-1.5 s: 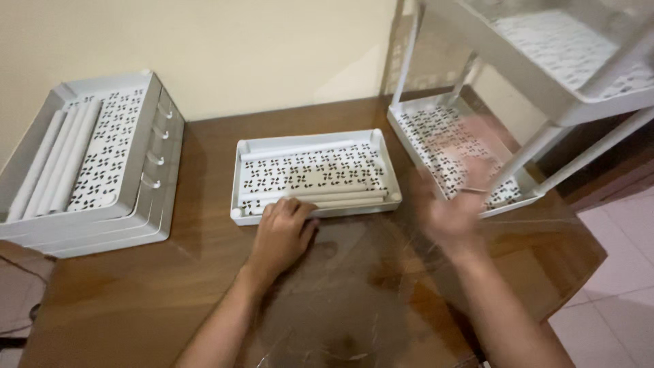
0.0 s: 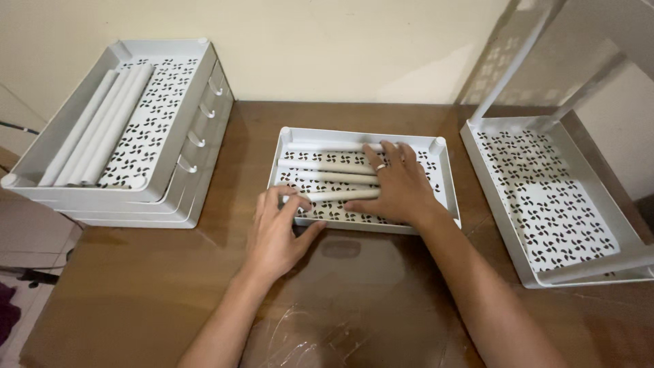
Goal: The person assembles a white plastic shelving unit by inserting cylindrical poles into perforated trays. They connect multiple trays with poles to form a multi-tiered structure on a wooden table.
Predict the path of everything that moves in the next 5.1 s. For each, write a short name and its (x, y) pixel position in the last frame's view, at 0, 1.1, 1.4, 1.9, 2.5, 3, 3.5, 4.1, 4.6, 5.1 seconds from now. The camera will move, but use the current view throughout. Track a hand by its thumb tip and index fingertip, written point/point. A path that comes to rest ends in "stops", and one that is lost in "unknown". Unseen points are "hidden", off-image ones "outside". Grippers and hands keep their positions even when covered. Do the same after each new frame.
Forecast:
white perforated plastic tray: (363, 182) (319, 212) (313, 191) (317, 183) (354, 219) (357, 210) stops
white plastic pole: (337, 147) (312, 253) (336, 239) (370, 216) (333, 184) (335, 177) (336, 169) (363, 120) (411, 115) (507, 141)
white plastic pole: (342, 194) (315, 270) (340, 254) (378, 244) (342, 197) (356, 197) (352, 217) (338, 207) (330, 190) (342, 182)
white plastic pole: (337, 168) (308, 256) (331, 241) (362, 225) (327, 187) (334, 186) (321, 192) (317, 189) (318, 174) (327, 167)
white plastic pole: (340, 179) (323, 257) (346, 243) (384, 229) (336, 192) (348, 188) (356, 193) (338, 198) (341, 178) (354, 171)
left hand: (322, 225)/(307, 209) (298, 201)/(275, 198) (283, 187)/(255, 192) (240, 197)/(214, 164) (267, 207)/(262, 192) (281, 199)/(272, 186) (284, 205)/(277, 192) (319, 233)/(318, 216) (314, 226)/(301, 203) (406, 254)/(401, 222)
right hand: (346, 212)/(369, 145) (365, 231)/(366, 201) (378, 223)/(359, 202) (423, 182)/(423, 172) (375, 198)/(370, 178) (355, 202)/(369, 188) (365, 182)/(369, 176) (375, 158)/(368, 150) (406, 171)/(398, 159) (469, 186)/(459, 195)

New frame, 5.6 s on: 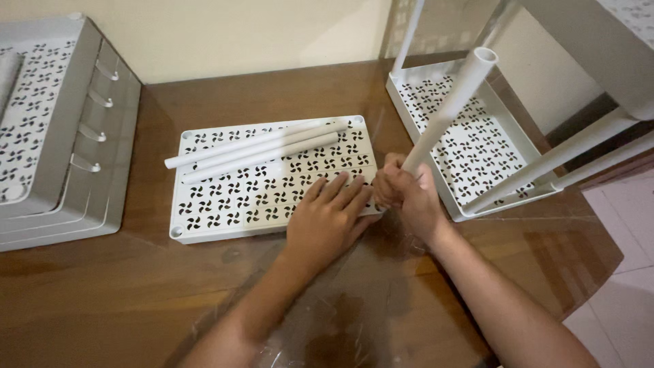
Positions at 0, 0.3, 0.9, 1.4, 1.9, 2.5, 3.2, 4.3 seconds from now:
white plastic pole: (434, 131) (438, 141) (414, 155) (416, 135) (415, 136) (405, 122) (408, 129) (392, 178)
white plastic pole: (262, 158) (262, 158) (262, 158) (262, 158) (262, 158) (262, 158) (254, 162) (157, 160)
left hand: (373, 218)/(365, 187) (371, 217)/(364, 186) (372, 217)/(365, 187) (368, 215)/(363, 184) (371, 215)/(365, 184) (368, 217)/(365, 186) (270, 171)/(264, 156) (160, 207)/(149, 184)
right hand: (390, 167)/(399, 187) (382, 175)/(393, 193) (371, 174)/(367, 197) (372, 168)/(374, 192) (372, 166)/(375, 193) (367, 166)/(370, 185) (352, 176)/(357, 164) (179, 220)/(165, 201)

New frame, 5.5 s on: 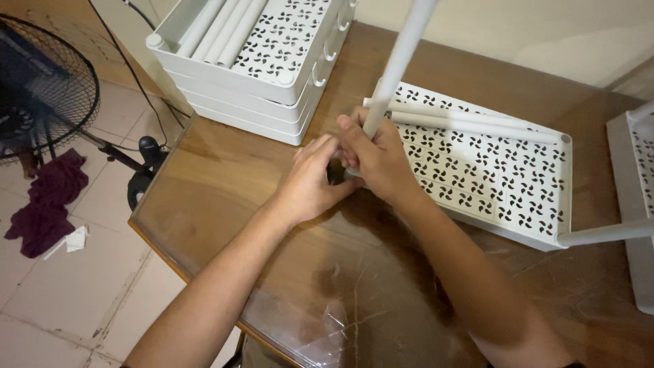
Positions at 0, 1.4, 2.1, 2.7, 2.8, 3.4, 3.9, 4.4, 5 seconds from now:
white perforated plastic tray: (465, 164) (465, 164) (465, 164) (465, 164) (465, 164) (465, 164) (465, 164) (465, 164) (463, 140)
white plastic pole: (618, 233) (618, 233) (618, 233) (618, 233) (618, 233) (618, 233) (618, 233) (618, 233) outside
white plastic pole: (390, 77) (394, 98) (394, 90) (399, 86) (402, 87) (395, 103) (395, 103) (395, 103) (392, 80)
white plastic pole: (450, 114) (450, 114) (450, 114) (450, 114) (450, 114) (450, 114) (453, 139) (452, 146) (469, 114)
white plastic pole: (475, 128) (475, 128) (475, 128) (475, 128) (475, 128) (475, 128) (489, 156) (501, 178) (523, 167)
left hand: (359, 184)/(347, 159) (356, 182)/(354, 156) (354, 177)/(352, 164) (355, 174)/(353, 162) (355, 176)/(354, 163) (357, 176)/(358, 163) (362, 179)/(356, 158) (361, 184)/(357, 163) (358, 170)/(352, 149)
right hand: (343, 119)/(354, 143) (352, 122)/(355, 156) (351, 116)/(356, 149) (352, 118)/(360, 152) (355, 119)/(361, 153) (400, 131)/(384, 129) (435, 154)/(443, 129) (440, 156)/(445, 139) (471, 135)/(476, 130)

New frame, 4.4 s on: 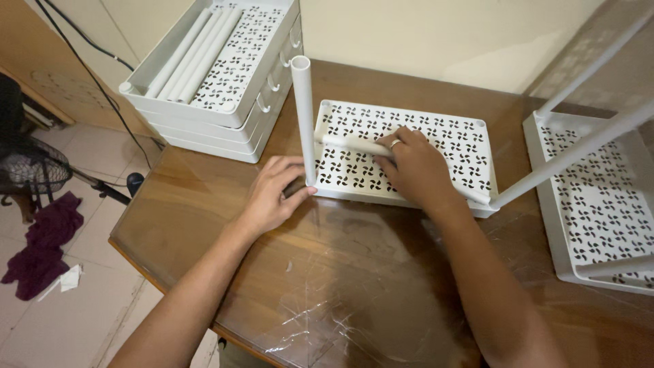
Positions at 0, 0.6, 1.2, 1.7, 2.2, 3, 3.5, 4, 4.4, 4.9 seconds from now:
white perforated plastic tray: (403, 155) (393, 145) (425, 131) (413, 145) (391, 155) (409, 155) (388, 163) (386, 134) stops
white plastic pole: (575, 154) (560, 123) (590, 40) (567, 39) (475, 1) outside (381, 6) (321, 6) (325, 10) (325, 10)
white plastic pole: (306, 125) (303, 103) (434, 135) (455, 163) (513, 171) (568, 139) (568, 107) (520, 33) (501, 76) (501, 76)
white plastic pole: (386, 151) (390, 123) (430, 109) (479, 85) outside (408, 136) (399, 138) (396, 127) (401, 121) (472, 73)
white plastic pole: (429, 174) (437, 161) (455, 153) (499, 160) outside (445, 224) (452, 199) (453, 186) (455, 180) (462, 203)
left hand: (313, 192)/(309, 175) (309, 180)/(303, 163) (401, 179)/(395, 163) (385, 191)/(367, 146) (390, 226)/(354, 186) (376, 144)/(375, 123) (370, 199)/(352, 150) (391, 177)/(356, 150) (380, 168)/(357, 143) (399, 207)/(399, 188)
right hand: (378, 161)/(382, 146) (392, 140)/(400, 135) (427, 136)/(431, 136) (460, 123)/(456, 120) outside (406, 151)/(414, 167) (399, 154)/(409, 161) (402, 147)/(413, 148) (410, 138)/(418, 142) (457, 116)/(443, 109)

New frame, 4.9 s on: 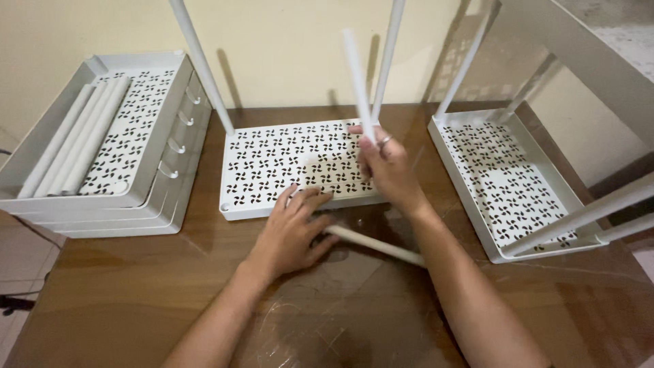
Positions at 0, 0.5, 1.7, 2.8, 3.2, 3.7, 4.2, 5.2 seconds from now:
white plastic pole: (363, 102) (431, 108) (433, 134) (433, 128) (433, 137) (428, 138) (418, 149) (418, 149)
white plastic pole: (383, 247) (383, 247) (383, 247) (383, 247) (383, 247) (403, 222) (363, 206) (174, 141)
left hand: (336, 238)/(332, 220) (363, 221)/(360, 197) (391, 203)/(389, 173) (393, 200)/(391, 170) (393, 198)/(392, 167) (370, 230)/(375, 206) (324, 208)/(327, 194) (224, 165)/(229, 182)
right hand: (364, 142)/(351, 137) (400, 133)/(411, 159) (399, 153)/(401, 177) (409, 133)/(407, 163) (402, 140)/(401, 163) (401, 171)/(415, 150) (398, 177)/(413, 156) (242, 184)/(240, 170)

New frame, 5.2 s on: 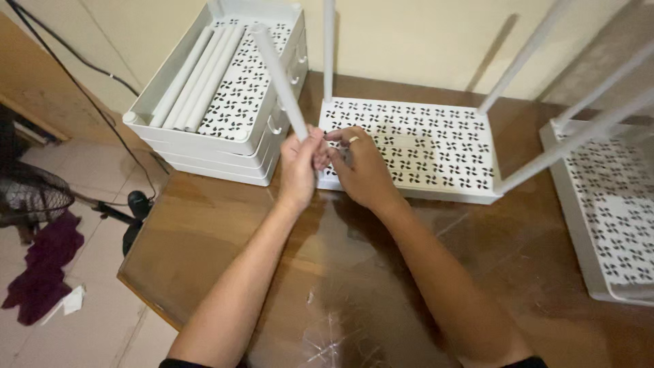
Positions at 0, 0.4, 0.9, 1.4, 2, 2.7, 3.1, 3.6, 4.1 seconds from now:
white plastic pole: (286, 97) (307, 114) (314, 106) (306, 111) (311, 110) (323, 103) (306, 100) (320, 102) (320, 107)
left hand: (317, 130)/(317, 147) (330, 134)/(331, 163) (336, 133)/(332, 163) (329, 130)/(332, 157) (333, 124)/(335, 153) (341, 114)/(337, 138) (331, 103)/(329, 136) (339, 104)/(331, 136) (339, 104)/(334, 136)
right hand: (331, 152)/(330, 138) (335, 158)/(333, 149) stops

